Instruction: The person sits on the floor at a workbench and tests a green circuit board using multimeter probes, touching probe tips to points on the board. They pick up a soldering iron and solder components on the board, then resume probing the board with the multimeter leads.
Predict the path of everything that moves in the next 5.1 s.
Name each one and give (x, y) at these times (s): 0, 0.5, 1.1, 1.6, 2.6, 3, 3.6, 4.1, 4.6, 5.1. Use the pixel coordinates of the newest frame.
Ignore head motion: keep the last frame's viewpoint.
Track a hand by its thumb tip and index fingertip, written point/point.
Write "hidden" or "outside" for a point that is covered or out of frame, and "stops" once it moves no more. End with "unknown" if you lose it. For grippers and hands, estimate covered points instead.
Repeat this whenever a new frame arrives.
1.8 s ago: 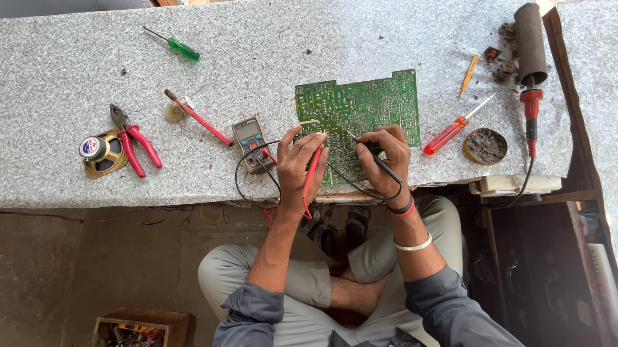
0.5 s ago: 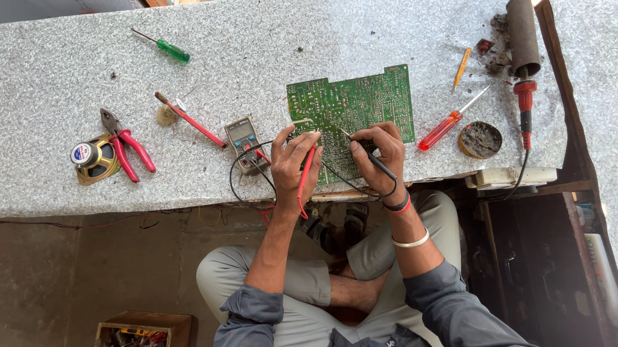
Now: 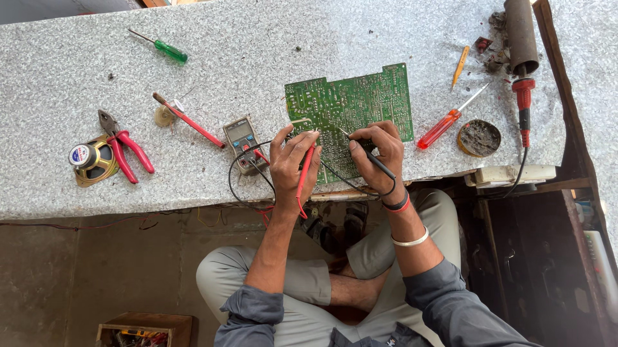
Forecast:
right hand: (353, 143)/(354, 138) (352, 144)/(353, 139) (352, 144)/(355, 138) (355, 144)/(357, 138) (356, 142)/(358, 135) (353, 143)/(356, 136) (362, 139)/(372, 132) (355, 142)/(366, 134) (357, 151)/(354, 141) (353, 152)/(350, 144)

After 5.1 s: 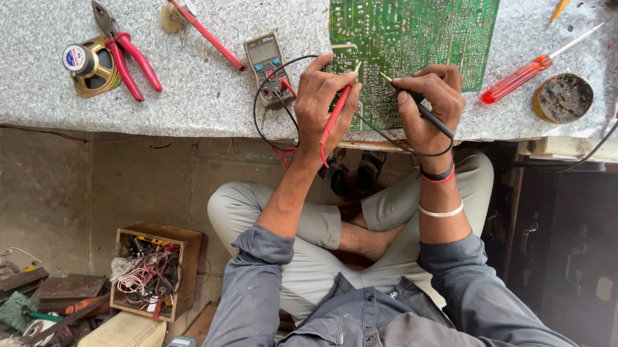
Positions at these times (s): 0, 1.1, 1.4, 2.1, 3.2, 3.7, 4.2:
red multimeter probe: (337, 110) (338, 108) (336, 108) (334, 113) hidden hidden (316, 111)
black multimeter probe: (425, 112) (423, 111) (424, 112) (422, 117) (385, 126) (386, 121) (390, 119)
right hand: (398, 97)/(396, 85) (401, 93)/(397, 82) (401, 94)/(400, 84) (400, 99)/(400, 83) (376, 112)/(365, 95) (370, 112)/(366, 97) (374, 112)/(372, 98)

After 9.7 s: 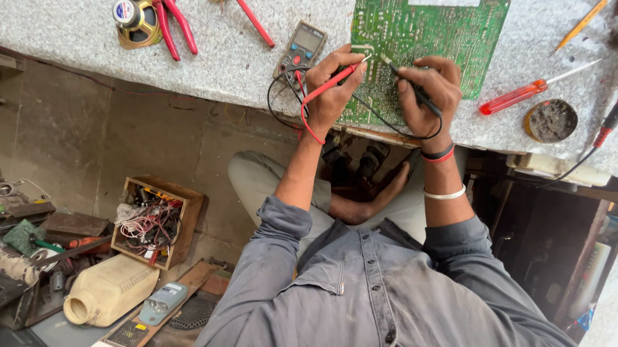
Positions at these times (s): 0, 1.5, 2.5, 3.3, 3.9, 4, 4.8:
red multimeter probe: (334, 80) (331, 90) (327, 98) (338, 101) (339, 99) (340, 99) (333, 105)
black multimeter probe: (417, 93) (336, 84) (331, 84) (345, 76) (345, 76) (345, 75) (336, 79)
red-handled soldering iron: (610, 120) outside (611, 157) (508, 77) (502, 79) (487, 81) (513, 105)
left hand: (363, 67)/(359, 56) (355, 66)/(351, 52) (351, 66)/(347, 51) (360, 62)/(359, 48) (362, 62)/(359, 48) (368, 66)/(361, 47) (349, 61)/(351, 45)
right hand: (403, 78)/(404, 70) outside/(607, 119) (617, 171)/(617, 160) (537, 83)/(514, 83) (524, 89)/(518, 80) (508, 92)/(504, 83) (546, 118)/(532, 109)

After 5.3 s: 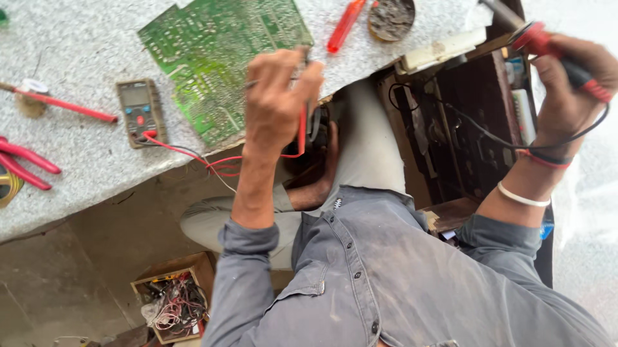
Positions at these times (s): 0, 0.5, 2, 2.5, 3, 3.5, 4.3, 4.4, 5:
green circuit board: (224, 58) (224, 58) (224, 58) (224, 58) (224, 58) (203, 51) (248, 60) stops
red multimeter probe: (302, 120) (317, 112) (312, 69) (311, 74) (161, 127) (187, 110) (188, 110) stops
black multimeter probe: (310, 106) (325, 98) (318, 60) (315, 61) (163, 118) (163, 92) (175, 85) stops
red-handled soldering iron: (537, 41) (519, 60) (447, 36) (445, 34) outside outside (274, 37) (271, 40) (260, 50)
speckled grey bench cover sheet: (97, 53) (111, 48) (73, 28) (65, 46) (77, 161) stops
left hand: (309, 77)/(304, 61) (336, 100)/(335, 73) (329, 35)/(321, 33) (322, 36)/(313, 34) (145, 82)/(144, 75) (155, 71)/(125, 48) (172, 59)/(173, 37) (172, 60)/(180, 43) (174, 59)/(188, 55)
right hand: (540, 60)/(552, 44) (521, 74)/(530, 60) (455, 58)/(453, 43) (451, 56)/(449, 37) outside outside (296, 49)/(287, 37) (292, 50)/(282, 40) (281, 62)/(271, 52)

